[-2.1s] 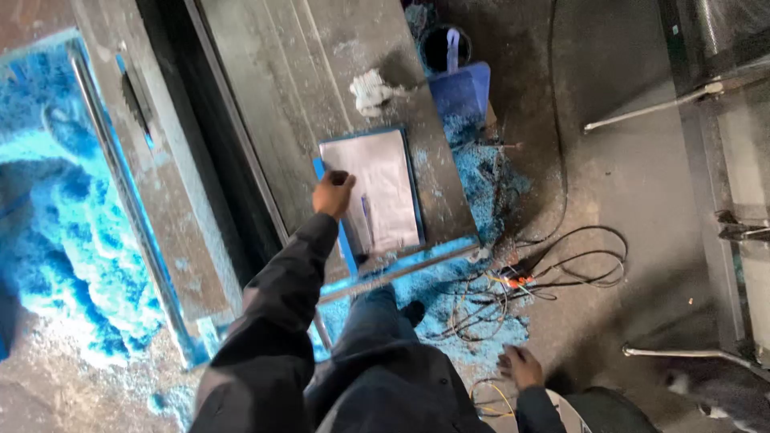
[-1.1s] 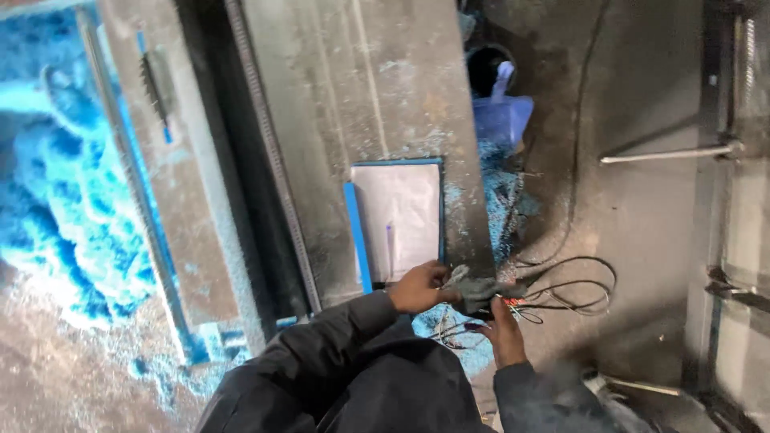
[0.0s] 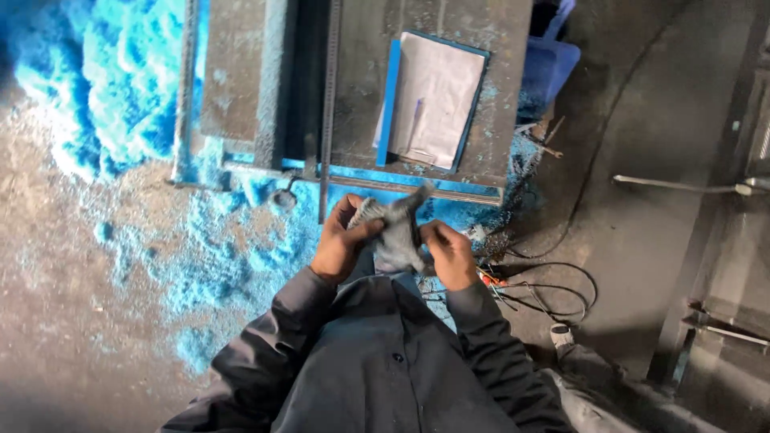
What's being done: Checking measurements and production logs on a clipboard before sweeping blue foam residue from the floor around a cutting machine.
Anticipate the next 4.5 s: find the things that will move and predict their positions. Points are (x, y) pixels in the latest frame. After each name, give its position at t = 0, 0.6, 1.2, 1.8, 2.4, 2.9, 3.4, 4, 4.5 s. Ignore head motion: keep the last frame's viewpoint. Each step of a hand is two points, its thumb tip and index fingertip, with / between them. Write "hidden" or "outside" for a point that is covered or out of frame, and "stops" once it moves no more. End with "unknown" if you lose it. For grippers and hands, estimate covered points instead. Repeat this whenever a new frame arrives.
grey work glove: (396, 233) (293, 230) (267, 227) (299, 244) (342, 180) (380, 132) stops
blue clipboard with papers: (433, 102) (433, 102) (433, 102) (433, 102) (433, 102) (433, 102) (433, 102) (476, 133) (474, 151)
purple ballpoint pen: (415, 123) (415, 123) (415, 123) (415, 123) (415, 123) (434, 141) (479, 167) (471, 172) (524, 150)
blue plastic strip: (389, 102) (389, 102) (389, 102) (389, 102) (389, 102) (408, 124) (418, 116) (428, 104) (428, 104)
left hand: (379, 226)/(367, 216) (270, 231)/(258, 214) (226, 220)/(218, 207) (282, 225)/(287, 208) (343, 183)/(341, 183) (412, 177)/(393, 166) (399, 181)/(385, 170) (455, 189)/(447, 199) (445, 188)/(431, 187)
right hand: (424, 231)/(421, 234) (326, 228)/(330, 224) (315, 228)/(317, 228) (305, 250)/(317, 242) (407, 181)/(413, 186) (428, 140)/(441, 147) (481, 152)/(488, 157) (479, 160)/(474, 166) (529, 137)/(524, 143)

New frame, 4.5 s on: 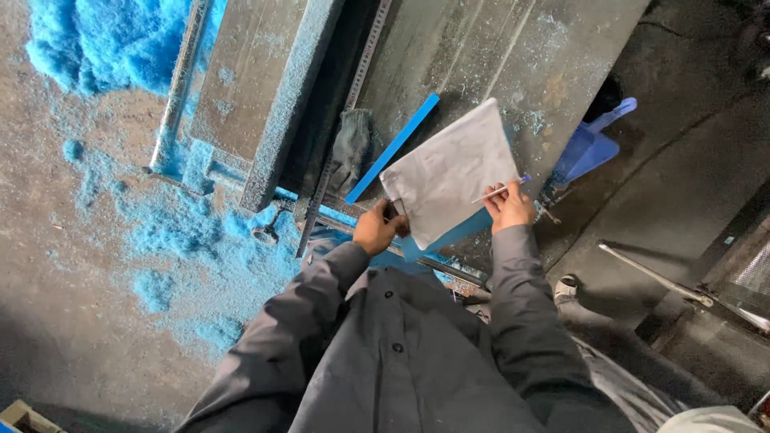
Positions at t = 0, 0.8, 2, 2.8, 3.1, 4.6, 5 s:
blue clipboard with papers: (452, 174) (440, 176) (449, 197) (464, 206) (458, 199) (463, 204) (444, 204)
purple ballpoint pen: (503, 189) (511, 201) (521, 233) (406, 213) (405, 215) (415, 305) (487, 256)
left hand: (405, 216)/(394, 208) (392, 201)/(372, 189) (393, 199)/(375, 189) (398, 195)/(379, 186) (403, 195)/(382, 189) (456, 238)/(446, 232) (388, 242)/(381, 233)
right hand: (510, 181)/(504, 185) (485, 200)/(507, 201) (489, 226)/(515, 230) (409, 228)/(406, 195) (402, 232)/(404, 198) (386, 291)/(382, 253) (467, 247)/(481, 251)

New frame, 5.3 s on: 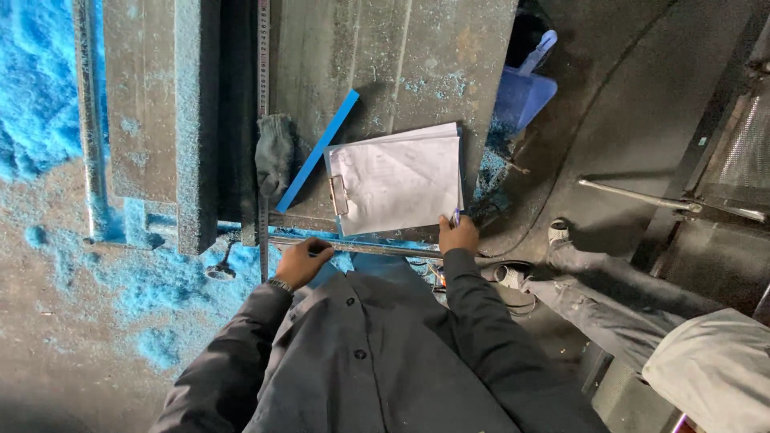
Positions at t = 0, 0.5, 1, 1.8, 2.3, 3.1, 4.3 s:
blue clipboard with papers: (396, 182) (405, 176) (406, 176) (407, 181) (401, 175) (401, 169) (300, 143)
purple ballpoint pen: (456, 218) (413, 227) (442, 215) (474, 214) (357, 233) (451, 202) hidden
left hand: (333, 251)/(328, 247) (401, 209)/(393, 203) (286, 207)/(284, 213) (271, 231)/(252, 209) (344, 220)/(334, 210) (303, 209)/(300, 207) (256, 311)/(266, 309)
right hand: (441, 216)/(455, 224) (401, 226)/(410, 224) (422, 212)/(434, 214) (457, 211)/(465, 207) (350, 243)/(358, 230) (438, 197)/(443, 204) (214, 196)/(189, 172)

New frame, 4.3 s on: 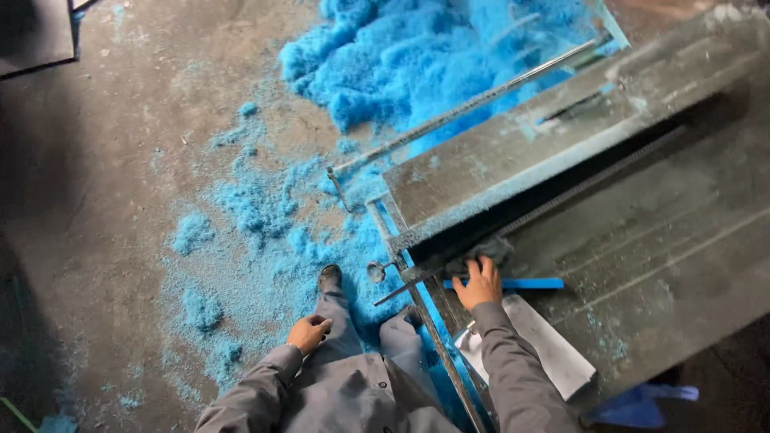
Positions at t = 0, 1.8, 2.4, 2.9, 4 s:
left hand: (329, 321)/(328, 326) outside (243, 16)/(242, 23) (226, 59)/(233, 68) (211, 18)/(216, 23)
right hand: (454, 278)/(468, 258) (334, 113)/(337, 119) (366, 114)/(367, 114) (332, 53)/(335, 60) unknown

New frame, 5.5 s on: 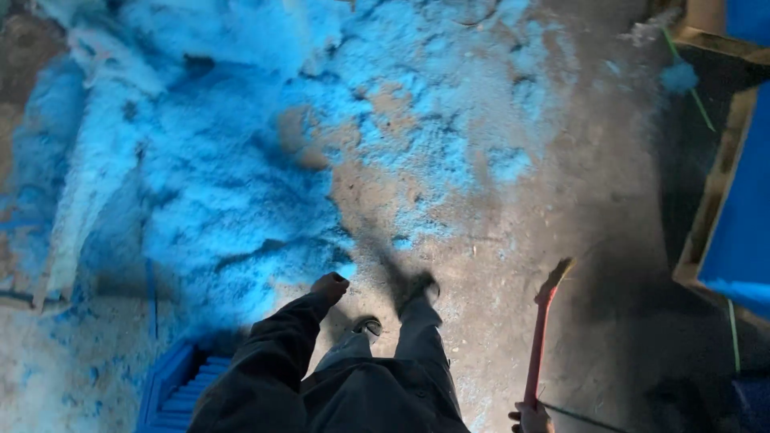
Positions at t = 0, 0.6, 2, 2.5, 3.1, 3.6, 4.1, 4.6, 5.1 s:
red-handled broom: (539, 343) (387, 133) (325, 33) (244, 14) (260, 56) (302, 100) (310, 134) (307, 58) (293, 45)
pile of blue foam shavings: (223, 192) (223, 192) (199, 140) (204, 147) (225, 169) (222, 171) (228, 169) (240, 195) (229, 225)
left hand: (350, 281)/(345, 284) (335, 283)/(339, 286) (347, 196)/(353, 198) (328, 145)/(333, 148) (428, 177)/(434, 179) (389, 173)/(396, 172) (422, 201)/(425, 201) (439, 273)/(440, 273) (362, 173)/(364, 178)
right hand: (516, 403)/(522, 399) (438, 171)/(434, 145) (370, 8)/(347, 0) (319, 2)/outside (281, 60)/(263, 48) (333, 94)/(304, 84) (351, 98)/(325, 109) (349, 42)/(342, 44) (330, 43)/(323, 42)

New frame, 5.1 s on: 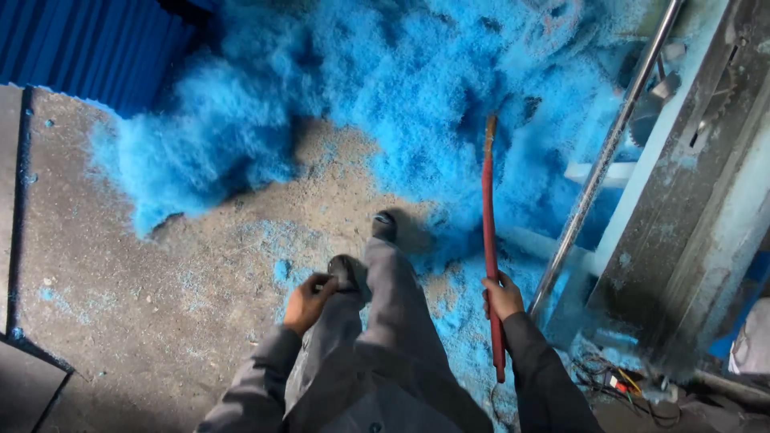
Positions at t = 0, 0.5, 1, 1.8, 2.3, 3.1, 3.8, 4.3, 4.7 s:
red-handled broom: (490, 241) (495, 205) (413, 216) (496, 192) (413, 176) (398, 231) (465, 195) (528, 201) (566, 187)
pile of blue foam shavings: (325, 102) (350, 94) (379, 80) (370, 71) (348, 70) (334, 79) (405, 14) (500, 11) (500, 11)
left hand: (333, 282)/(329, 280) (362, 334)/(357, 336) (382, 313)/(382, 318) (381, 271)/(377, 276) (362, 319)/(356, 305) (367, 290)/(367, 294) (355, 214)/(353, 220) outside outside
right hand: (482, 281)/(486, 272) (483, 213)/(485, 217) (412, 234)/(418, 225) (482, 204)/(485, 210) (407, 184)/(414, 184) (393, 241)/(397, 245) (463, 235)/(463, 242) (527, 187)/(551, 180) (530, 217)/(541, 226)

